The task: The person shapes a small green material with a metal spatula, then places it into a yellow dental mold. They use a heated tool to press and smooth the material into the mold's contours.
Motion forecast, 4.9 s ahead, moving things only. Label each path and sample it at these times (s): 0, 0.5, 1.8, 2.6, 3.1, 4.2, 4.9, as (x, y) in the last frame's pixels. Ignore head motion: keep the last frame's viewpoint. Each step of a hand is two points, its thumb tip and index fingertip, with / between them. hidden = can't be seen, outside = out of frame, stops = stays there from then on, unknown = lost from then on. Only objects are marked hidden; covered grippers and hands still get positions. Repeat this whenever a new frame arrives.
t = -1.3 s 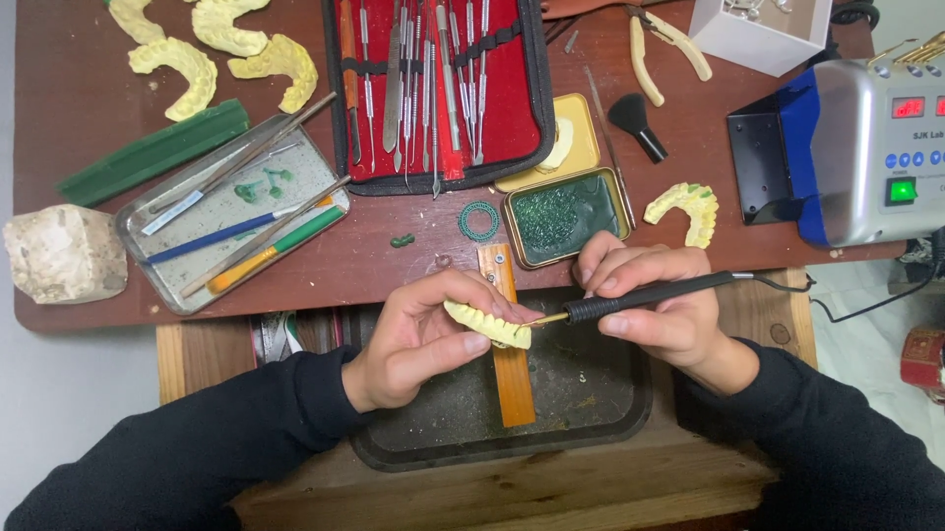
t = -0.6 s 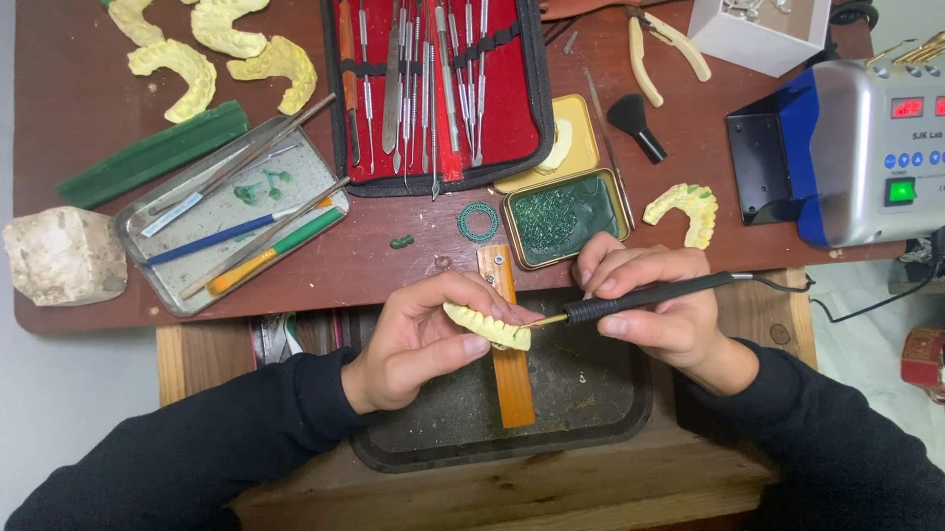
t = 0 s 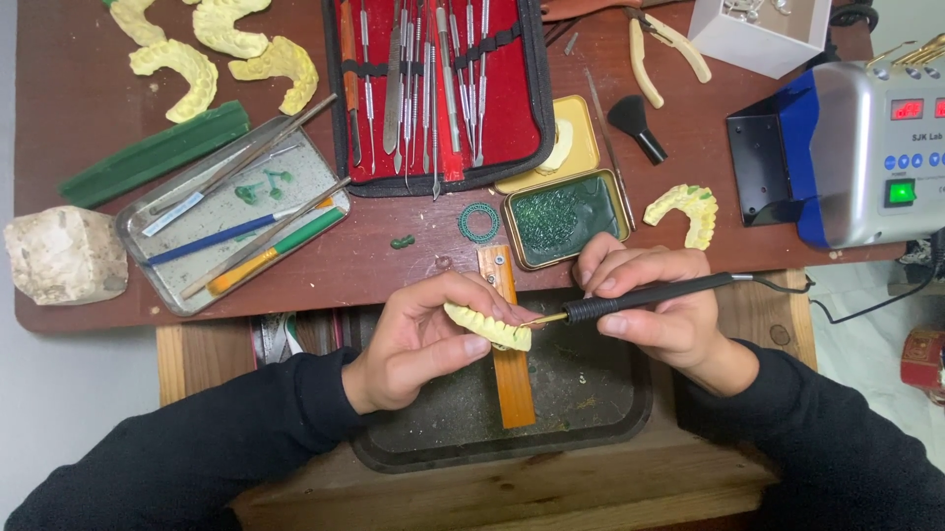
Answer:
yellow dental mold: (489, 327) (489, 327) (484, 325) (519, 326) (544, 364) (521, 317) (513, 320)
black corded heated wax pen: (642, 296) (642, 296) (684, 242) (677, 223) (669, 223) (666, 232) (668, 233)
left hand: (483, 342)/(498, 321) (484, 342)/(498, 321) (462, 318)/(502, 298) (514, 372)/(524, 275) (530, 396)/(540, 311) (524, 360)/(516, 274) (520, 361)/(512, 282)
right hand: (602, 330)/(603, 297) (601, 329)/(603, 295) (642, 244)/(656, 224) (619, 225)/(635, 202) (603, 227)/(619, 210) stops

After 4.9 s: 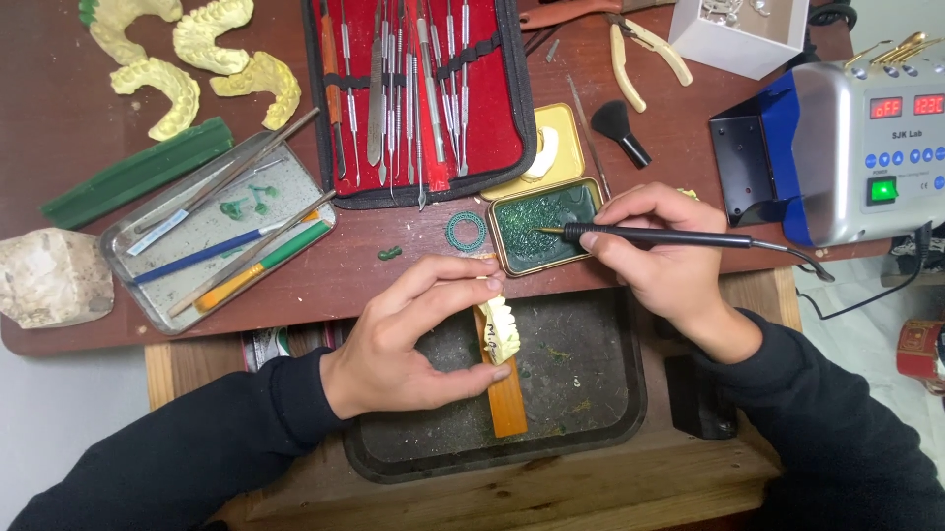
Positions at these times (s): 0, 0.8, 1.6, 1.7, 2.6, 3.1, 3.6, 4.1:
yellow dental mold: (499, 327) (485, 320) (479, 318) (480, 319) (479, 319) (478, 319) stops
black corded heated wax pen: (653, 236) (653, 235) (653, 233) (653, 235) (653, 235) (654, 234) (656, 235) (658, 293)
left hand: (508, 368)/(497, 290) (482, 361)/(474, 289) (474, 343)/(481, 284) (473, 339)/(480, 284) (471, 338)/(482, 288) (471, 335)/(483, 288) (468, 332)/(482, 285) (459, 325)/(486, 281)
right hand: (585, 231)/(601, 220) (587, 230)/(603, 220) (588, 231)/(603, 219) (586, 231)/(602, 219) (586, 233)/(602, 220) (587, 231)/(606, 218) (589, 230)/(608, 217) (611, 319)/(619, 280)

